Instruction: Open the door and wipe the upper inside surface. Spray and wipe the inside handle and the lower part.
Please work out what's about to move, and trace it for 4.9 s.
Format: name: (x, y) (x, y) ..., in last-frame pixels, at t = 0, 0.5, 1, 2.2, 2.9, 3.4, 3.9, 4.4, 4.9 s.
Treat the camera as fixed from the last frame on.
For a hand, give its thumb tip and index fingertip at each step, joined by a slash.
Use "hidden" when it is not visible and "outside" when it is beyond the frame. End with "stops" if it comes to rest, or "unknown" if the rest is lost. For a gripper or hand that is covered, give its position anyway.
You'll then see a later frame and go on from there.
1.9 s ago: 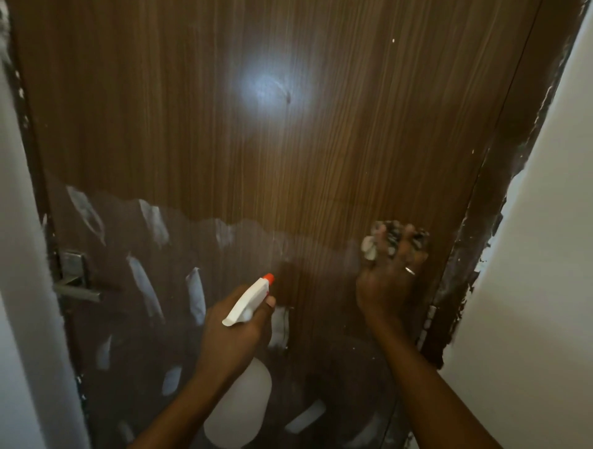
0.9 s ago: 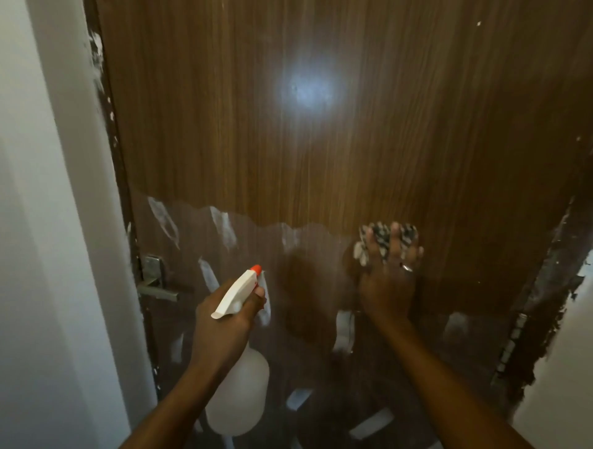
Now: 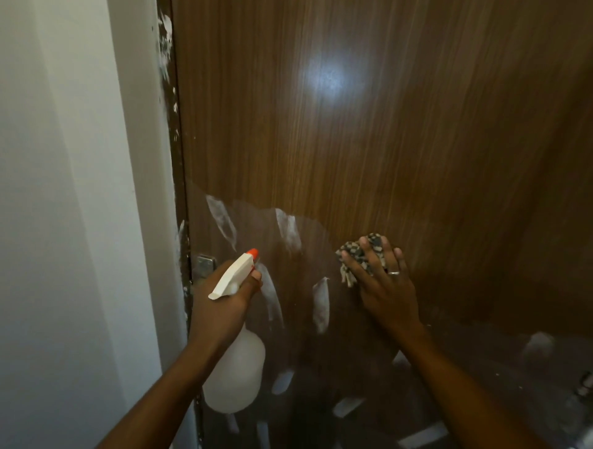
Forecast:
white spray bottle with red nozzle: (235, 333) (199, 325) (156, 307) (132, 359) (125, 363) (138, 365) (124, 355) (121, 355) (114, 355)
checkered cleaning cloth: (361, 257) (312, 265) (257, 251) (203, 246) (202, 276) (197, 275) (203, 265) (218, 271) (208, 267)
left hand: (252, 274)/(239, 259) (214, 268)/(204, 253) (173, 255)/(166, 242) (159, 318)/(153, 310) (163, 322)/(155, 315) (175, 322)/(171, 318) (164, 314)/(155, 306) (162, 315)/(153, 306) (156, 317)/(146, 305)
right hand: (357, 275)/(350, 247) (314, 282)/(298, 257) (261, 273)/(245, 247) (221, 260)/(190, 241) (214, 284)/(195, 276) (209, 293)/(196, 281) (215, 287)/(206, 259) (228, 292)/(223, 262) (213, 276)/(218, 255)

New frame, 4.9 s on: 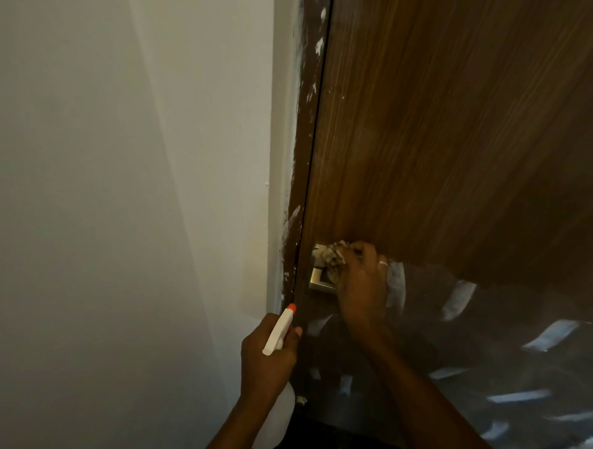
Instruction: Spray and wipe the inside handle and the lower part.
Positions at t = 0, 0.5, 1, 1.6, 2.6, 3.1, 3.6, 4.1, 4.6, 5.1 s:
white spray bottle with red nozzle: (275, 380) (270, 380) (276, 382) (262, 381) (253, 390) (244, 389) (272, 395) (360, 391) (358, 372) (359, 375)
checkered cleaning cloth: (330, 260) (319, 282) (321, 277) (346, 285) (331, 302) (309, 292) (389, 323) (512, 359) (407, 315) (401, 309)
left hand: (299, 329)/(288, 318) (294, 328)/(281, 316) (299, 330)/(285, 319) (283, 335)/(270, 320) (272, 345)/(258, 328) (268, 343)/(257, 331) (299, 347)/(290, 333) (383, 357)/(360, 339) (389, 363)/(384, 349) (384, 356)/(376, 337)
right hand: (340, 271)/(340, 246) (336, 331)/(329, 293) (309, 323)/(301, 290) (334, 300)/(335, 286) (324, 299)/(346, 301) (310, 298)/(313, 289) (394, 326)/(390, 324) (505, 349)/(525, 347) (402, 323)/(397, 310) (396, 317)/(390, 306)

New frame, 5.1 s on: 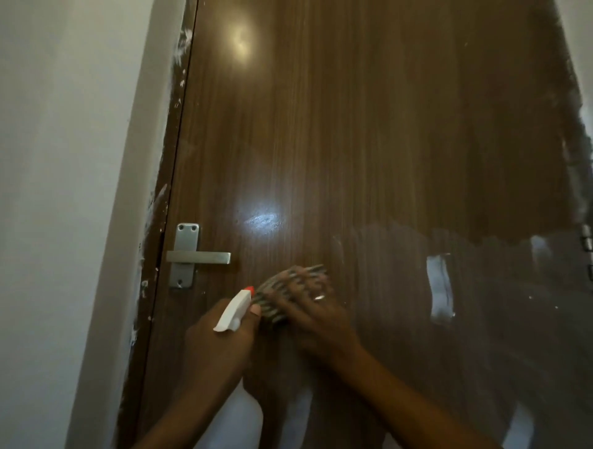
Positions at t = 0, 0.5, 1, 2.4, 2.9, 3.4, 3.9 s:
white spray bottle with red nozzle: (233, 375) (299, 369) (331, 358) (426, 360) (425, 371) (454, 421) (478, 439)
checkered cleaning cloth: (288, 292) (348, 295) (376, 279) (538, 231) (556, 215) (584, 294) (569, 307)
left hand: (259, 307)/(249, 293) (330, 309)/(316, 287) (360, 307)/(341, 286) (478, 330)/(427, 308) (461, 336)/(427, 317) (483, 372)/(439, 353) (503, 390)/(456, 364)
right hand: (287, 312)/(273, 286) (351, 319)/(338, 285) (376, 298)/(370, 265) (524, 243)/(556, 220) (553, 229)/(581, 212) (580, 308)/outside (554, 328)/(568, 304)

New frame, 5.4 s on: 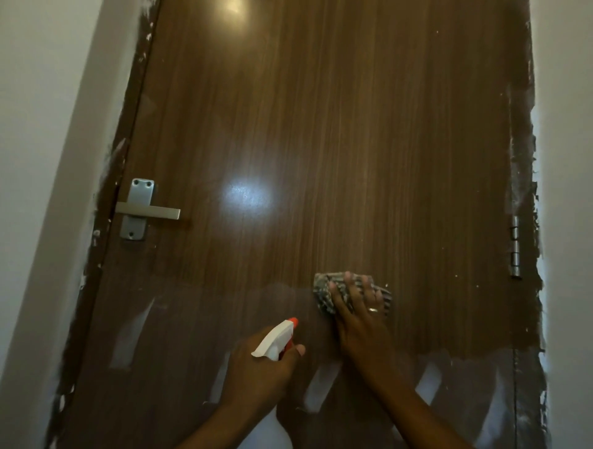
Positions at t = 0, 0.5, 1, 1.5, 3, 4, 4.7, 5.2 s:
white spray bottle with red nozzle: (269, 389) (212, 394) (148, 399) (86, 407) outside outside outside outside
checkered cleaning cloth: (350, 293) (281, 308) (233, 308) (175, 306) (126, 365) (235, 356) (277, 421) (314, 417)
left hand: (302, 345)/(281, 319) (245, 348)/(222, 325) (185, 348)/(167, 328) (131, 363)/(111, 344) (52, 420)/(36, 402) (143, 423)/(126, 397) (197, 429)/(182, 398) (238, 431)/(221, 400)
right hand: (340, 315)/(338, 281) (274, 335)/(264, 299) (225, 336)/(216, 302) (171, 333)/(156, 301) (110, 398)/(94, 362) (212, 381)/(215, 341) outside/(258, 414) (308, 447)/(298, 406)

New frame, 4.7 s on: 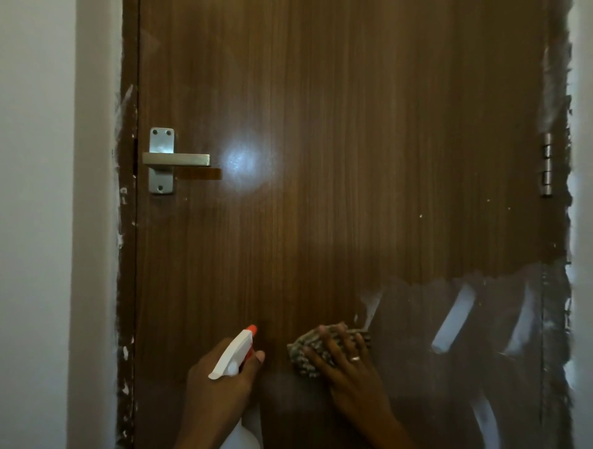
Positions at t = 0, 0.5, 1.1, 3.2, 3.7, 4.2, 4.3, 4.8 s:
white spray bottle with red nozzle: (234, 393) (273, 388) (321, 375) hidden hidden outside outside outside
checkered cleaning cloth: (327, 348) (362, 342) (422, 316) hidden hidden (436, 379) (446, 381) (417, 390)
left hand: (266, 355)/(246, 332) (305, 353)/(282, 330) (349, 344)/(322, 320) unknown
right hand: (332, 375)/(311, 343) (359, 367)/(346, 333) (413, 336)/(412, 301) unknown

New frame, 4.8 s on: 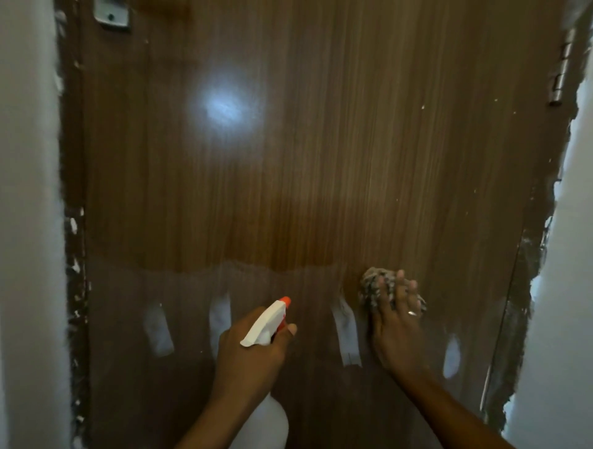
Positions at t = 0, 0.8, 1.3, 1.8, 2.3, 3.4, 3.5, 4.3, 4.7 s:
white spray bottle with red nozzle: (263, 378) (213, 354) (155, 356) (111, 380) (69, 396) (36, 439) (39, 440) (105, 432) (145, 428)
checkered cleaning cloth: (391, 291) (316, 280) (283, 283) (227, 283) (185, 284) (148, 325) (155, 363) (247, 321) (306, 355)
left hand: (293, 320)/(268, 299) (249, 325)/(231, 309) (201, 331)/(190, 317) (144, 327)/(134, 311) (107, 334)/(99, 316) (86, 344)/(73, 324) (91, 347)/(78, 326) (147, 351)/(130, 326) (184, 350)/(170, 326)
right hand: (376, 309)/(380, 276) (312, 309)/(297, 269) (263, 327)/(260, 274) (213, 313)/(200, 272) (165, 319)/(157, 276) (115, 361)/(98, 324) (148, 404)/(117, 374) (231, 346)/(228, 308) (313, 375)/(292, 346)

